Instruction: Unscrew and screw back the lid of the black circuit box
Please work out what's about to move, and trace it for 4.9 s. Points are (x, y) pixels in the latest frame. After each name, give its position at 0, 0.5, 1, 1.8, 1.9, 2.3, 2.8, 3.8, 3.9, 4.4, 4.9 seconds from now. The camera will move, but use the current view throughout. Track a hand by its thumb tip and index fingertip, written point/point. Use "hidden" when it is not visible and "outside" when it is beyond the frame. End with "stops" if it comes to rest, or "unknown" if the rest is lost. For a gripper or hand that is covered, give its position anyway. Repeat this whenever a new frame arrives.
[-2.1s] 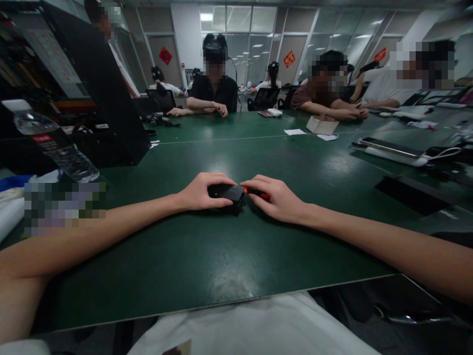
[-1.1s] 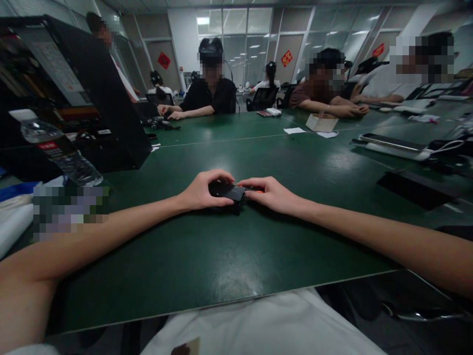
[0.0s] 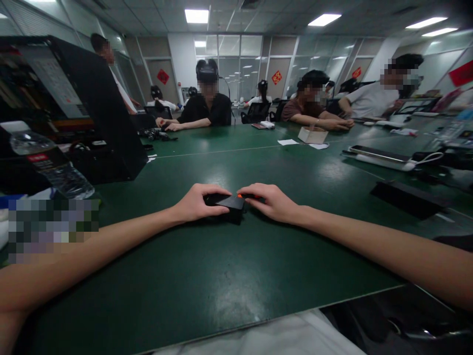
black box with green circuit board: (228, 213) (226, 213) (224, 213) (217, 212) (217, 212) (217, 212) (217, 212) (217, 217) (216, 214) stops
flat black box lid: (226, 201) (226, 201) (224, 201) (222, 179) (223, 179) (226, 193) (228, 195) (224, 197) stops
left hand: (229, 212)/(231, 197) (230, 213)/(232, 197) (229, 213)/(231, 197) (220, 179)/(224, 186) (219, 177)/(223, 187) (224, 187)/(224, 200) (225, 190)/(223, 200) (215, 178)/(219, 197) (215, 178)/(219, 198) (217, 180)/(218, 201) (214, 208)/(226, 203)
right hand: (248, 201)/(237, 196) (250, 202)/(240, 196) (247, 202)/(239, 196) (252, 202)/(246, 194) (253, 201)/(246, 194) (247, 202)/(241, 190) (245, 209)/(234, 190) (245, 218)/(234, 192) stops

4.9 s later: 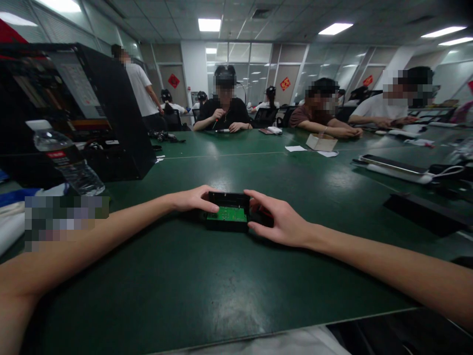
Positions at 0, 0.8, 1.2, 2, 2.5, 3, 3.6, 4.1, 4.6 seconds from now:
black box with green circuit board: (228, 217) (231, 218) (231, 219) (230, 219) (229, 219) (229, 219) (227, 224) (299, 162) (361, 183)
flat black box lid: (229, 199) (231, 199) (231, 199) (231, 199) (233, 199) (233, 199) (226, 184) (228, 186) (230, 187)
left hand: (222, 211)/(233, 206) (221, 215)/(231, 208) (219, 214)/(223, 214) (219, 215)/(224, 214) (225, 192)/(224, 209) (226, 194)/(223, 209) (223, 183)/(227, 190) (224, 187)/(228, 191) (226, 190)/(229, 190)
right hand: (251, 225)/(243, 192) (252, 225)/(244, 192) (253, 225)/(246, 191) (254, 226)/(246, 192) (253, 225)/(244, 192) (254, 225)/(244, 192) (243, 238)/(231, 203) (299, 167)/(298, 145) (364, 178)/(364, 171)

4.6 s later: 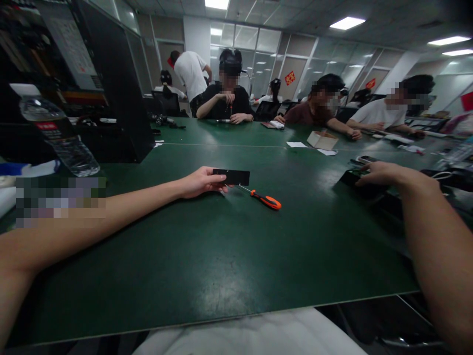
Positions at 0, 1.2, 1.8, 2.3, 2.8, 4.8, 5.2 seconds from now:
flat black box lid: (231, 177) (314, 156) (359, 171) hidden hidden hidden hidden
closed black circuit box: (388, 207) (388, 207) (388, 207) (388, 207) (388, 207) (277, 218) (249, 211)
left hand: (228, 179)/(230, 180) (238, 193)/(245, 175) (238, 196)/(247, 190) (238, 196)/(246, 193) (238, 197)/(246, 196) (239, 182)/(244, 187) (237, 196)/(248, 195)
right hand: (359, 177)/(360, 171) (317, 165)/(318, 161) (360, 172)/(366, 173) unknown

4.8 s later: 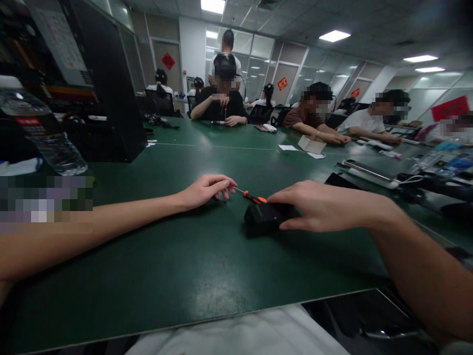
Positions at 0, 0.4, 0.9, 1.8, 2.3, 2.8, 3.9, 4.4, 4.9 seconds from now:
orange and black screwdriver: (253, 198) (253, 198) (253, 198) (253, 198) (253, 198) (258, 200) (284, 169) (283, 176) (283, 195)
closed black circuit box: (269, 218) (242, 211) (242, 211) (240, 212) (238, 208) stops
left hand: (232, 183)/(237, 188) (230, 197)/(241, 196) (228, 204)/(244, 201) (236, 218)/(248, 201) (236, 213)/(251, 204) (228, 201)/(246, 201) (238, 216)/(249, 207) stops
right hand: (281, 225)/(270, 211) (248, 220)/(241, 206) (255, 205)/(255, 208) (252, 205)/(253, 208) (250, 205)/(253, 207) (259, 207)/(258, 202) (288, 148)/(286, 158) (290, 160)/(286, 167) (278, 197)/(281, 196)

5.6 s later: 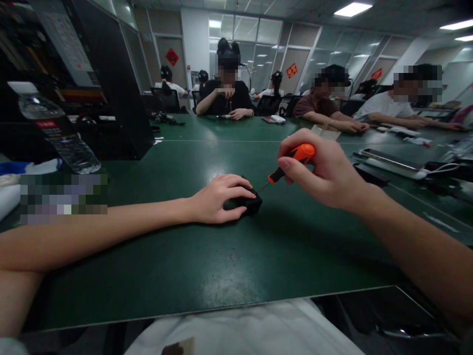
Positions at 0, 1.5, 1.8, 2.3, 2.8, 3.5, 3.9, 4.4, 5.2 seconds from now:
orange and black screwdriver: (281, 172) (271, 151) (259, 146) (262, 153) (262, 153) (254, 156) (252, 153) stops
left hand: (244, 210)/(256, 201) (247, 201)/(246, 175) (247, 199)/(246, 177) (247, 203)/(244, 187) (247, 204)/(244, 189) (248, 205)/(245, 190) (247, 204)/(244, 190) (243, 203)/(245, 190) (242, 201)/(243, 190)
right hand: (275, 166)/(278, 164) (262, 152)/(265, 145) (252, 153)/(248, 151) (255, 158)/(251, 157) (256, 158)/(251, 158) (253, 162)/(239, 157) (249, 158)/(242, 155) (252, 154)/(238, 159) (251, 158)/(236, 161)

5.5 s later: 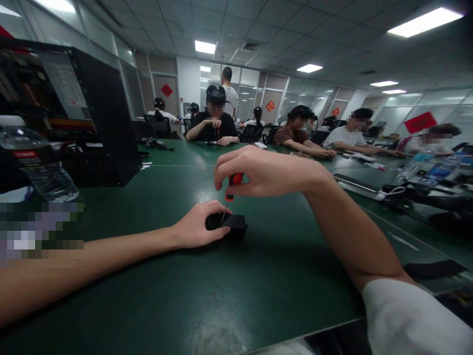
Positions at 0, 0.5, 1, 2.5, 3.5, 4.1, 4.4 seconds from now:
orange and black screwdriver: (231, 190) (232, 191) (244, 204) (280, 215) (256, 214) (248, 220) (250, 218)
right hand: (229, 191)/(222, 196) (228, 195)/(225, 194) (241, 212)/(242, 209) (276, 224)/(265, 221) (250, 222)/(248, 216) (242, 226)/(230, 221) (248, 223)/(237, 218)

